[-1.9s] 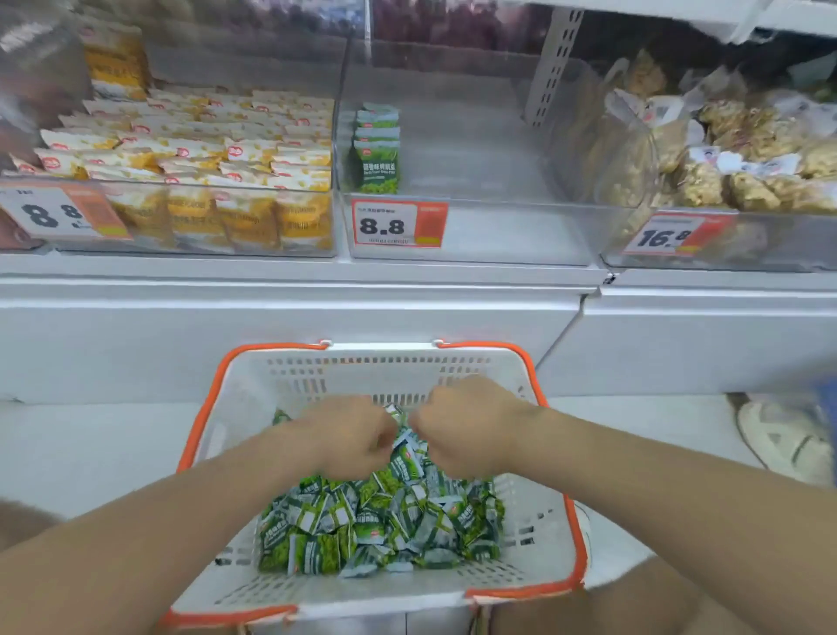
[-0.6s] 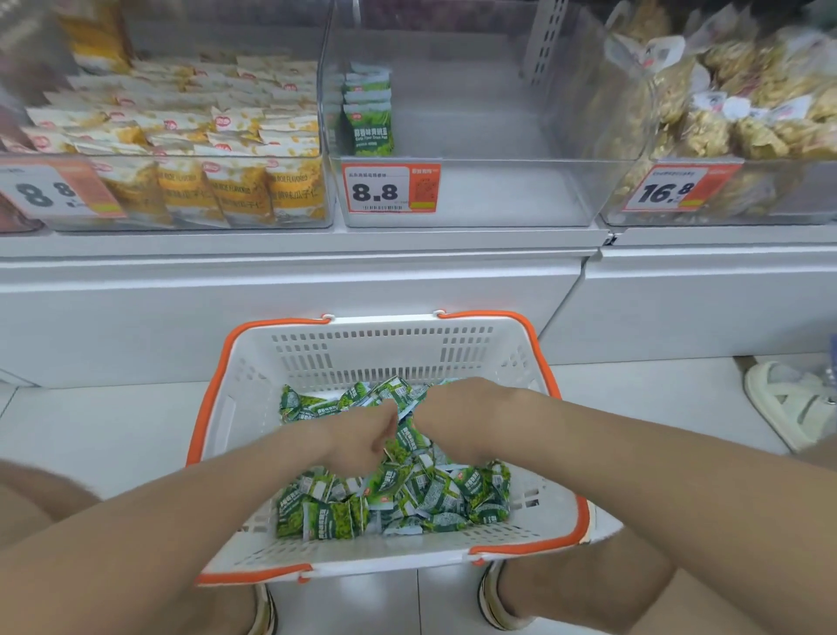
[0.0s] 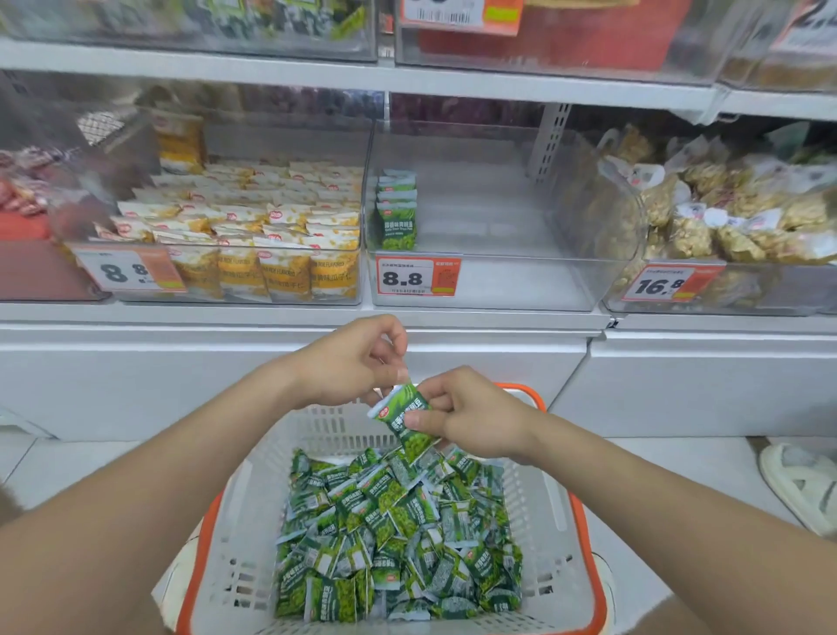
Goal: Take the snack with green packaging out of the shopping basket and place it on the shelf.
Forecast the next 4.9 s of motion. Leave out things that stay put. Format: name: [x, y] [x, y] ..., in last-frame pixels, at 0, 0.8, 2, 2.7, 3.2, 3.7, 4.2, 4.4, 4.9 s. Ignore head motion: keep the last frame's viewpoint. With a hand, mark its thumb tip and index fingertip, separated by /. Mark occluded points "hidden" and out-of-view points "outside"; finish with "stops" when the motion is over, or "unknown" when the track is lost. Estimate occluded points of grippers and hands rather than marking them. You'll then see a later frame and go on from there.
small green snack packet: [404, 418] [423, 183] [397, 231] stops
small green snack packet: hidden hidden hidden hidden hidden [423, 431] [435, 325] [433, 297] [413, 194]
left hand: [404, 372]/[399, 358] [375, 232]/[370, 211] [369, 234]/[356, 221] [356, 560]/[356, 567] [339, 575]/[343, 576] [402, 432]/[405, 417] [429, 340]/[431, 352] [423, 318]/[428, 325] [370, 268]/[377, 243]
right hand: [405, 418]/[441, 427] [418, 194]/[423, 195] [432, 210]/[426, 226] [468, 539]/[472, 547] [452, 524]/[447, 532] [429, 452]/[457, 448] [441, 308]/[435, 289] [426, 299]/[429, 294] [407, 207]/[420, 202]

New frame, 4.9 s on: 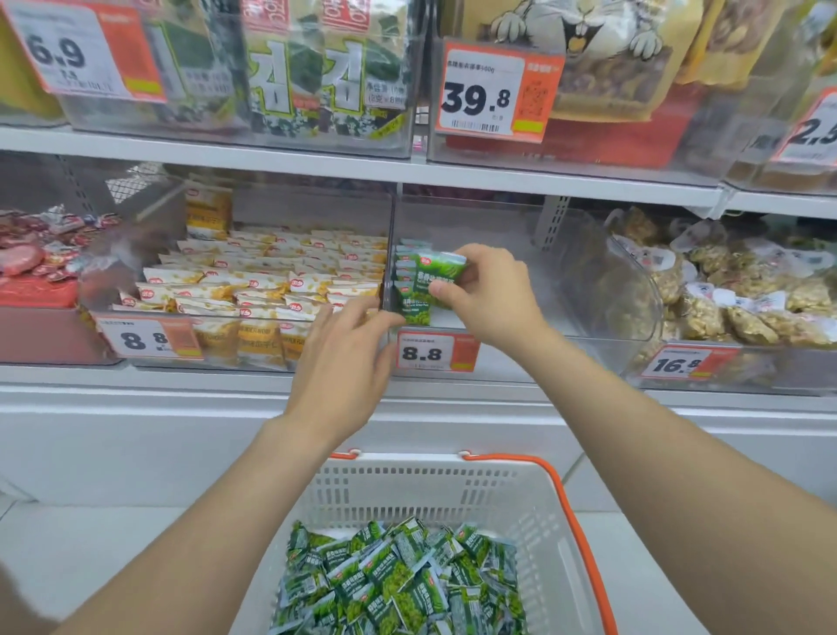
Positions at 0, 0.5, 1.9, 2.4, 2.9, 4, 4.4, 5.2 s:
small green snack packet: [438, 275] [411, 302] [416, 305] [416, 305] [416, 305] [416, 305] hidden hidden
small green snack packet: hidden hidden hidden hidden [445, 495] [464, 298] [417, 306] [412, 312]
left hand: [391, 344]/[400, 319] [380, 345]/[403, 318] outside outside [434, 504]/[431, 510] [376, 349]/[388, 321] [360, 353]/[388, 317] [355, 359]/[389, 321]
right hand: [430, 285]/[442, 281] [407, 314]/[439, 288] outside [467, 622]/outside [452, 529]/[462, 476] [453, 309]/[461, 293] [421, 319]/[439, 295] [436, 298]/[444, 315]

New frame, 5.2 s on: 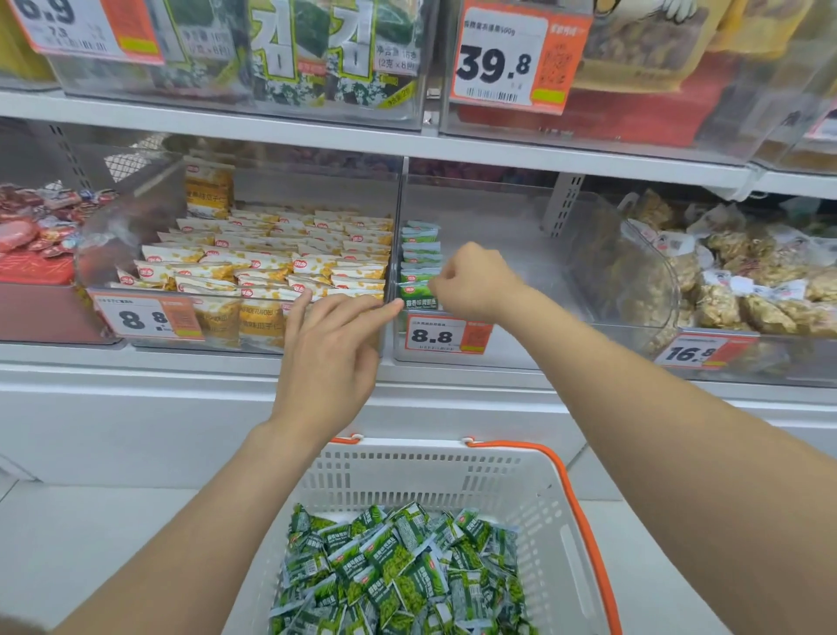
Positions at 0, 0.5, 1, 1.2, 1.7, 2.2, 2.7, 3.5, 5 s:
small green snack packet: hidden hidden hidden hidden [434, 496] [453, 346] [448, 310] [419, 303] [425, 302]
left hand: [361, 343]/[397, 304] [377, 502]/[377, 505] outside/[345, 595] outside/[346, 601] [435, 462]/[435, 471] [416, 326]/[442, 328] [442, 334]/[423, 317] [399, 291]/[387, 286] [349, 634]/[368, 619]
right hand: [445, 281]/[453, 299] [444, 515]/[459, 521] [436, 614]/[445, 622] [439, 611]/[448, 617] [478, 515]/[432, 464] [460, 340]/[472, 362] [457, 299]/[445, 320] [445, 299]/[450, 299] [484, 593]/[482, 600]

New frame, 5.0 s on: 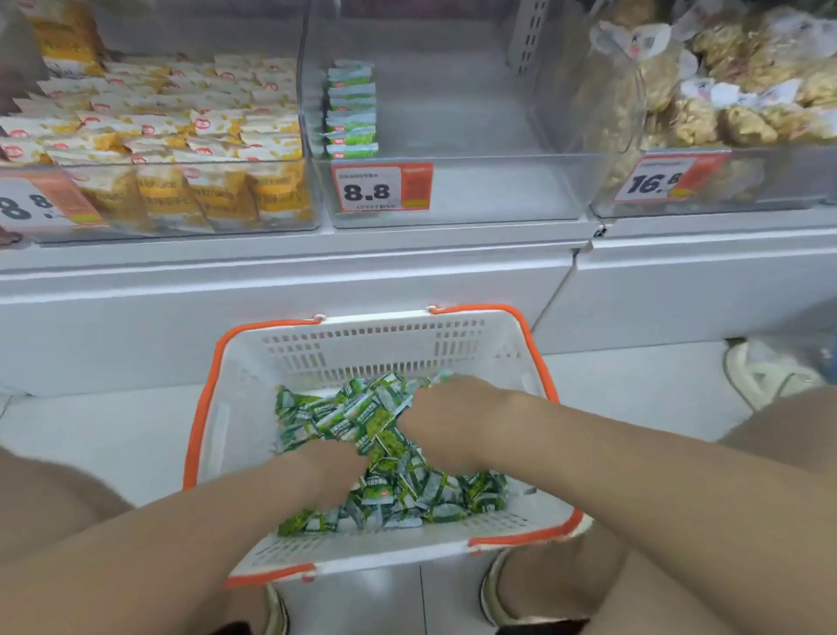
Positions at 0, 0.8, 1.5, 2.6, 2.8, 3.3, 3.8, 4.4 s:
small green snack packet: hidden hidden [387, 309] [353, 163] [346, 160] stops
left hand: [334, 478]/[353, 466] [371, 437]/[384, 427] [373, 271]/[380, 297] [319, 161]/[328, 155] [316, 166]/[328, 156] [358, 274]/[356, 266] [349, 480]/[394, 468] [363, 482]/[374, 480]
right hand: [437, 430]/[436, 435] [421, 388]/[411, 398] [375, 325]/[384, 292] [380, 152]/[383, 160] [352, 164]/[374, 163] [359, 213]/[364, 218] [449, 442]/[455, 449] [440, 428]/[440, 428]

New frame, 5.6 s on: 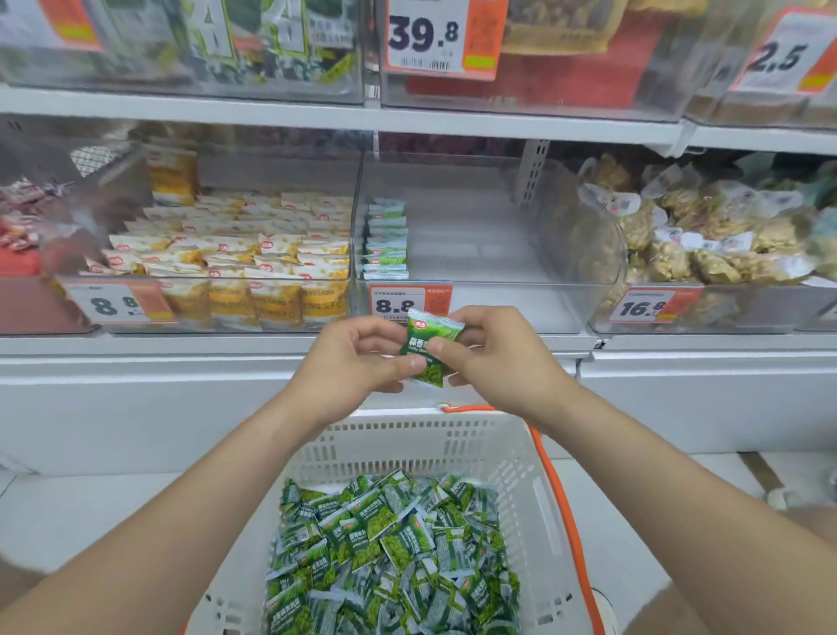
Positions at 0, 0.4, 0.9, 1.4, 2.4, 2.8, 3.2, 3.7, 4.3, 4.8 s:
small green snack packet: [429, 346] [436, 241] [392, 272] [391, 277] stops
small green snack packet: hidden hidden hidden hidden hidden hidden hidden hidden [436, 420] [441, 322]
left hand: [422, 362]/[410, 341] [359, 299]/[365, 268] [376, 251]/[371, 264] [361, 261]/[364, 259] [423, 377]/[405, 376] [388, 544]/[380, 550] [329, 574]/[371, 556] [344, 550]/[371, 543] [428, 399]/[414, 415] [429, 334]/[436, 332]
right hand: [428, 341]/[429, 335] [447, 240]/[446, 227] [418, 269]/[425, 279] [401, 288]/[412, 291] [454, 364]/[451, 378] [496, 540]/[496, 548] [470, 530]/[462, 533] [461, 503]/[454, 508] [432, 438]/[452, 407] [443, 323]/[450, 323]

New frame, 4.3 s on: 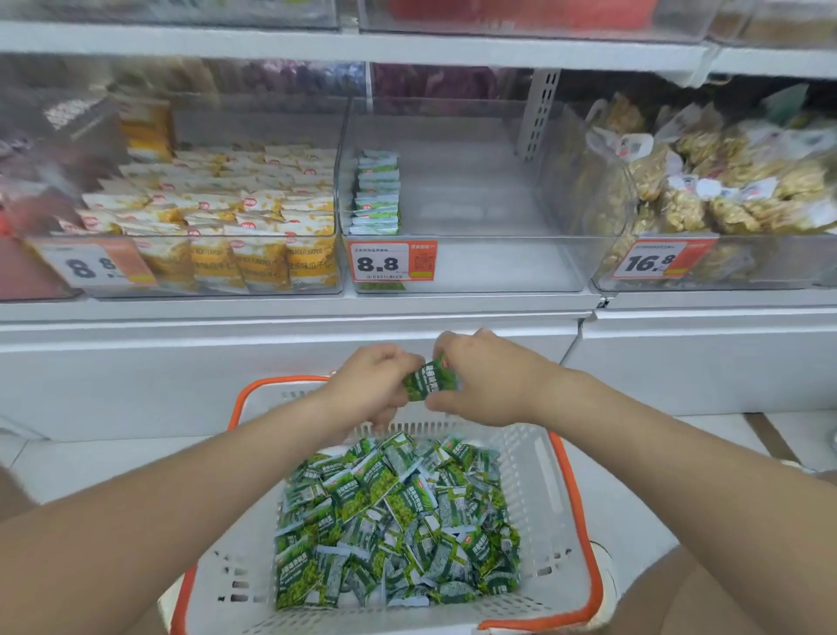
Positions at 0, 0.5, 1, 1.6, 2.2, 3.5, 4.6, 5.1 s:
small green snack packet: [429, 381] [431, 277] [446, 166] [410, 172] [414, 169] [411, 176] stops
left hand: [421, 360]/[407, 376] [419, 291]/[426, 288] [359, 184]/[352, 146] [363, 199]/[384, 183] [368, 197]/[384, 189] [435, 430]/[436, 435] [389, 490]/[374, 506] [372, 493]/[383, 480]
right hand: [424, 398]/[445, 367] [433, 278]/[442, 278] [446, 171]/[459, 171] [425, 168]/[451, 134] [409, 164]/[438, 149] [484, 484]/[479, 481] [449, 592]/[448, 593] [433, 515]/[416, 522]

